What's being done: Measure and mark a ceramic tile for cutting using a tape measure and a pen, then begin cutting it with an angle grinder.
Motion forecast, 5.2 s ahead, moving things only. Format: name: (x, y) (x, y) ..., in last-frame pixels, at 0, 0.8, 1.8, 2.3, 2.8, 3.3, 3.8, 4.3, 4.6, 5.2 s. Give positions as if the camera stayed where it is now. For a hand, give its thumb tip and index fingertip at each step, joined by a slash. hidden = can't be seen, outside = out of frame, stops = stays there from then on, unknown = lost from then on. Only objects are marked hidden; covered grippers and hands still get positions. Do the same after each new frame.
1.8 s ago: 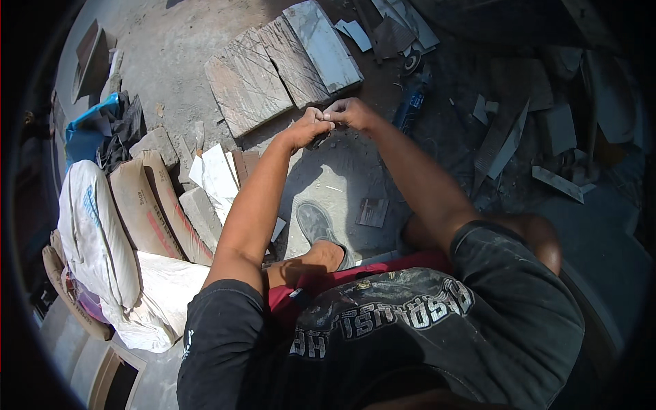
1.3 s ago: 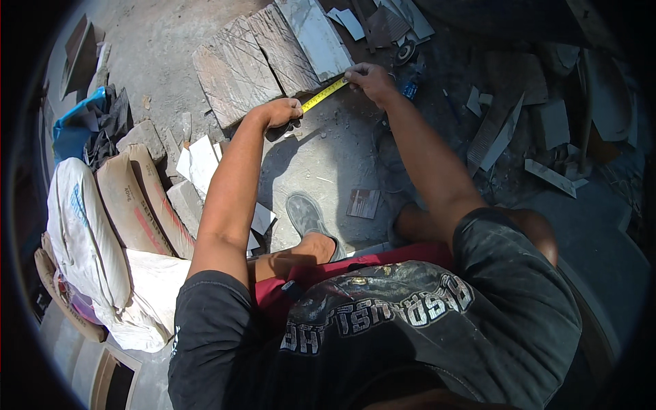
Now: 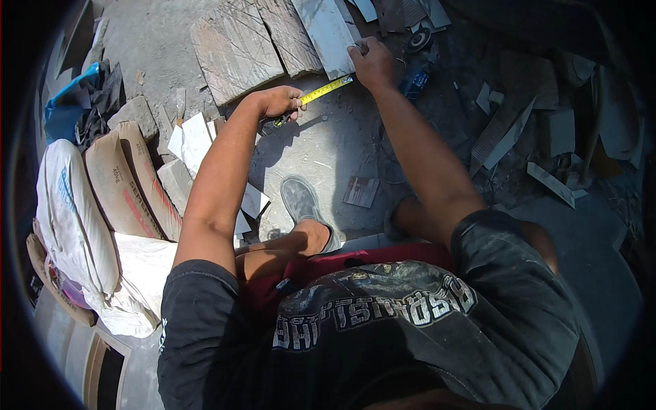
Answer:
tape measure with yellow blade: (277, 121) (294, 106) (297, 104) (297, 102) stops
left hand: (302, 104)/(302, 110) (321, 83)/(323, 91) (323, 83)/(326, 88) (323, 82)/(328, 85) (323, 81)/(329, 81) (322, 82)/(328, 82) (325, 82)/(327, 86) stops
right hand: (346, 53)/(360, 42) (364, 69)/(368, 68) (362, 70)/(367, 64) (361, 74)/(363, 63) stops

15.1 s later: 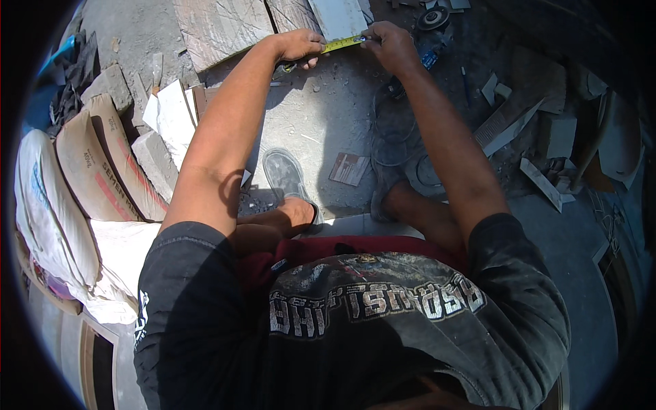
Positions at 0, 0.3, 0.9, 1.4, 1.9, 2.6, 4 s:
tape measure with yellow blade: (288, 67) (278, 71) (255, 66) (258, 58) (253, 43) (260, 20) (272, 9)
long white marbled ceramic tile: (338, 16) (338, 16) (338, 16) (338, 14) (335, 26) (331, 40) (335, 46)
left hand: (323, 49)/(326, 53) (316, 47)/(318, 54) (288, 31)/(292, 35) (290, 25)/(291, 31) (284, 8)/(284, 16) (284, 6)/(283, 11) outside/(292, 5)
right hand: (364, 44)/(367, 32) (371, 45)/(374, 26) (367, 32)/(363, 30) (371, 50)/(370, 46) (370, 78)/(369, 74) (363, 81)/(367, 81) outside

